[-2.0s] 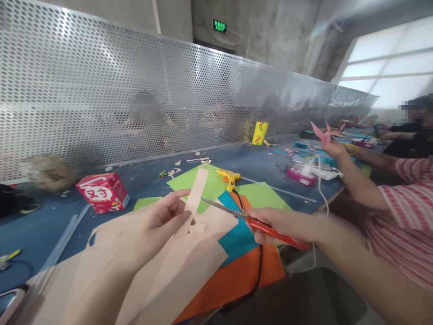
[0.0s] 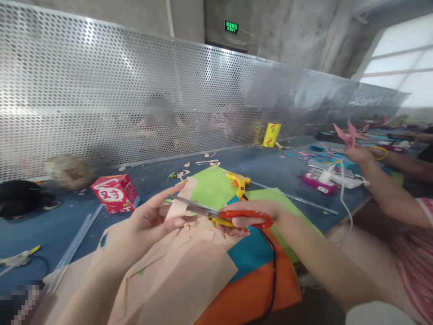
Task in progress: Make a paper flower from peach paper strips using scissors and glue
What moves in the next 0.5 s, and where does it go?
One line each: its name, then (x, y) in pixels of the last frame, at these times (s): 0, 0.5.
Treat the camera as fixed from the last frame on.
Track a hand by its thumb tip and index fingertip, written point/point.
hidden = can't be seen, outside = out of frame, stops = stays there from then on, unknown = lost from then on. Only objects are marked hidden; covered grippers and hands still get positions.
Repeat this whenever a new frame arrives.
red and yellow scissors: (222, 216) (232, 219)
peach paper strip: (181, 200) (186, 215)
left hand: (185, 215)/(184, 183) (182, 220)/(191, 202)
right hand: (234, 224)/(226, 237) (246, 225)/(236, 245)

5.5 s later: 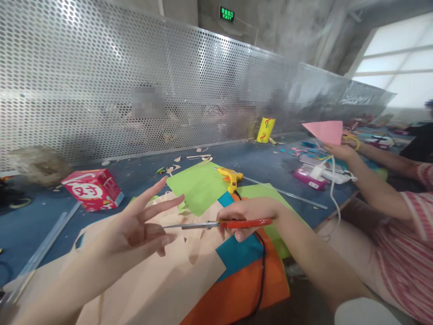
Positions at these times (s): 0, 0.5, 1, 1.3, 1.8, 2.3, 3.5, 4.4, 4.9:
red and yellow scissors: (222, 224) (220, 215) (219, 207) (221, 195) (226, 188) (227, 192) (213, 212) stops

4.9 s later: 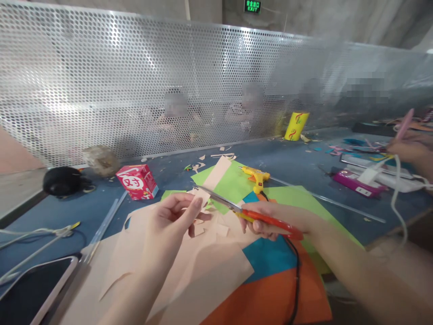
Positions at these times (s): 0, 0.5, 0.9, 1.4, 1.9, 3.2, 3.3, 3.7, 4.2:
red and yellow scissors: (244, 213) (243, 211) (244, 193) (240, 195) (254, 209) stops
peach paper flower with ribbon tails: (196, 204) (196, 204) (196, 204) (196, 204) (189, 207) (204, 216) (204, 214) (204, 214) (208, 212)
left hand: (204, 198)/(198, 202) (204, 198)/(198, 202) (184, 190)/(180, 189) (194, 198)/(188, 188) (191, 197)/(179, 185) (198, 207)/(191, 204) (197, 206)/(188, 204) (198, 206)/(188, 193) (199, 206)/(191, 201)
right hand: (246, 231)/(246, 231) (249, 229)/(255, 224) (242, 204)/(252, 201) (232, 196)/(234, 189) (211, 179)/(214, 179) (215, 181)/(220, 177) (215, 181)/(220, 178) (215, 179)/(221, 177) (210, 190)/(212, 180)

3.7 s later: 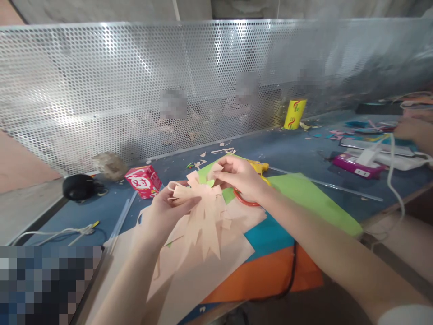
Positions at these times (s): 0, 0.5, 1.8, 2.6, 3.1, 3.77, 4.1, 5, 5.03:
peach paper strip: (215, 172) (212, 171) (208, 173) (207, 175) (206, 176) (209, 178) (210, 178) (207, 183) (206, 183)
peach paper flower with ribbon tails: (204, 203) (207, 201) (206, 206) (207, 206) (206, 208) (211, 208) stops
right hand: (213, 172)/(218, 170) (209, 183)/(210, 174) (206, 185)/(209, 184) (208, 191)/(208, 184) (206, 193)/(206, 185) (210, 176)/(212, 182) (217, 173)/(210, 164) (213, 180)/(206, 186) (213, 181)/(207, 189)

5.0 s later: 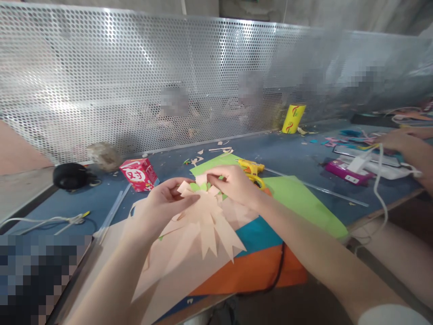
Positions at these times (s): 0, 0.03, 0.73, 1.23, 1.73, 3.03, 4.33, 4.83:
peach paper strip: (202, 179) (201, 179) (221, 149) (212, 166) (205, 174) (204, 173) (205, 186) (204, 183)
peach paper flower with ribbon tails: (205, 204) (205, 204) (193, 199) (189, 206) (194, 207) (192, 207) (193, 206) (193, 204)
left hand: (198, 196)/(194, 184) (198, 197)/(194, 184) (181, 186)/(179, 184) (183, 186)/(179, 187) (184, 188)/(181, 184) (184, 187)/(183, 184) (186, 188)/(182, 185) (185, 186)/(179, 188)
right hand: (209, 176)/(201, 182) (208, 177)/(202, 185) (218, 159)/(215, 161) (223, 167)/(216, 158) (221, 173)/(205, 161) (218, 172)/(202, 163) (199, 180)/(205, 194) (206, 181)/(209, 194)

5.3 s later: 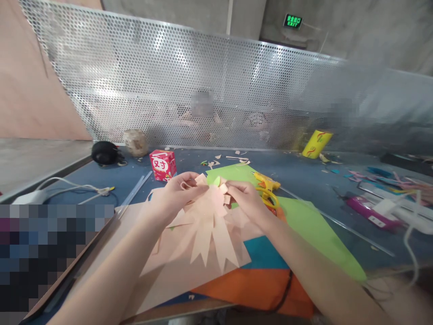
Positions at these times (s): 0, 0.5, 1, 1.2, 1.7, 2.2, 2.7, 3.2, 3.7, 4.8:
peach paper strip: (223, 187) (219, 184) (219, 186) (220, 186) (219, 186) (218, 187) (218, 185) (218, 186) (217, 184) (233, 170)
peach paper flower with ribbon tails: (210, 203) (209, 208) (211, 208) (211, 208) (211, 208) (210, 209) (210, 208) (210, 210) (208, 207) (219, 186)
left hand: (210, 186)/(203, 182) (213, 190)/(204, 183) (214, 191)/(204, 185) (214, 191)/(206, 185) (214, 191)/(204, 183) (214, 190)/(203, 172) (215, 191)/(206, 169) (216, 192)/(208, 174) (213, 188)/(205, 173) (212, 190)/(208, 189)
right hand: (225, 187)/(225, 200) (222, 188)/(225, 199) (220, 182)/(222, 194) (221, 182)/(219, 194) (222, 181)/(221, 195) (223, 182)/(223, 199) (224, 182)/(215, 178) (224, 185)/(217, 181) (220, 186)/(216, 178) (230, 177)/(234, 165)

